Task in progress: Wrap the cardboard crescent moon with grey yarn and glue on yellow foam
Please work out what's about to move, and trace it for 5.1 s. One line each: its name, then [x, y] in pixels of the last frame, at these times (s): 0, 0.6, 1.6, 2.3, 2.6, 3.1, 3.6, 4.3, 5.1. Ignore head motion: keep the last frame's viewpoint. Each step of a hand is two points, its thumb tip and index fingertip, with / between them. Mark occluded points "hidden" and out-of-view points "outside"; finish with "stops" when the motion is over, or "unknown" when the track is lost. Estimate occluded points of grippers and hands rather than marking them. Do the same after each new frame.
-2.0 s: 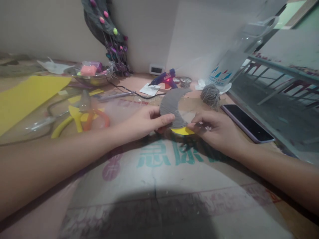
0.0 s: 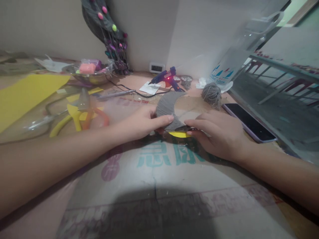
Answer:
left hand: [174, 119]/[165, 130] [174, 119]/[168, 127] [175, 119]/[170, 127] [174, 119]/[170, 127] [173, 119]/[169, 127] [174, 120]/[171, 126] [173, 119]/[169, 127] [174, 119]/[167, 128] [175, 123]/[165, 133]

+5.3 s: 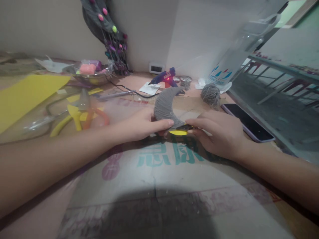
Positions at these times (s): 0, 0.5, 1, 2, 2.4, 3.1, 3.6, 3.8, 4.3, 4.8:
slim pink utility knife: [192, 127] [190, 128] [188, 129] [189, 129] [188, 129] [192, 129] [189, 131] [188, 131] [186, 131] [190, 130]

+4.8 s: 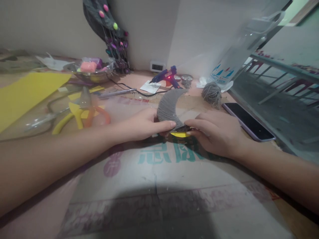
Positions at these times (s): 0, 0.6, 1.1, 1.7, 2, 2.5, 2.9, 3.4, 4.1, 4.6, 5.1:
slim pink utility knife: [190, 129] [186, 129] [186, 129] [188, 129] [188, 129] [185, 129] [184, 129] [186, 129] [184, 129] [187, 129] [183, 130]

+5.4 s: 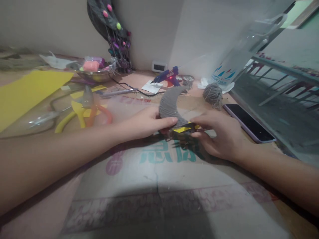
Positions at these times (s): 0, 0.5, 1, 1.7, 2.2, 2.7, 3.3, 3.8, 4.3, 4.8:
yarn-wrapped grey and yellow crescent moon: [169, 112] [170, 107] [176, 103] [178, 111] [155, 86] [158, 87] [160, 89] [152, 83] [156, 83] [170, 95]
slim pink utility knife: [191, 127] [205, 119] [208, 115] [198, 121] [197, 91] [201, 98] stops
left hand: [180, 121]/[170, 130] [180, 116]/[171, 121] [177, 128]/[179, 125] [178, 118]/[173, 126] [160, 93]/[157, 104] [160, 93]/[156, 105] [163, 95]/[159, 106] [155, 87]/[155, 99] [157, 90]/[156, 102] [171, 105]/[167, 114]
right hand: [192, 132]/[188, 125] [188, 118]/[189, 125] [193, 113]/[193, 121] [180, 124]/[182, 129] [197, 103]/[199, 95] [194, 128]/[191, 144] [199, 154]/[174, 155] [153, 152]/[142, 138] [167, 184]/[160, 189] [181, 103]/[178, 104]

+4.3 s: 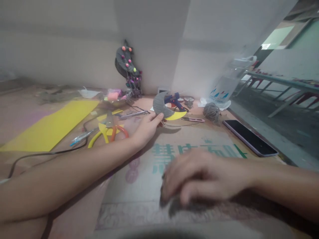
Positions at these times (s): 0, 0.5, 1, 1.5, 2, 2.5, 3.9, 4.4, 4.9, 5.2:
yarn-wrapped grey and yellow crescent moon: [162, 110] [173, 118] [173, 119] [173, 118] [173, 118] [171, 118] [167, 115] [169, 116] [166, 115] [164, 113]
left hand: [163, 114]/[162, 123] [174, 126]/[172, 133] [174, 126]/[170, 133] [173, 124]/[169, 132] [172, 122]/[170, 131] [174, 125]/[174, 128] [170, 118]/[166, 127] [173, 121]/[169, 125] [168, 118]/[167, 124] [165, 117]/[165, 122]
right hand: [175, 185]/[170, 191] [182, 124]/[180, 124] [181, 126]/[182, 133] [179, 129]/[180, 131] [184, 127]/[179, 131] [183, 128]/[181, 131] [195, 111]/[188, 121] [172, 128]/[174, 133] [178, 124]/[178, 126] [192, 111]/[192, 119]

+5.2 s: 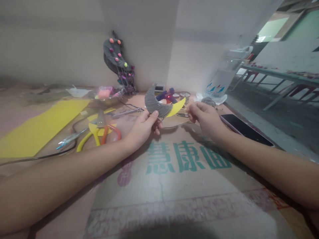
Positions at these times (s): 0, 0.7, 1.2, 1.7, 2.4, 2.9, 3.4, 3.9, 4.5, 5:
right hand: [188, 105]/[188, 114] [171, 128]/[165, 126] [183, 110]/[182, 116] [173, 128]/[169, 126] [174, 136]/[178, 148] [198, 163]/[185, 177] [203, 170]/[181, 168] [200, 148]/[182, 159] [212, 146]/[194, 136] [192, 128]/[188, 119]

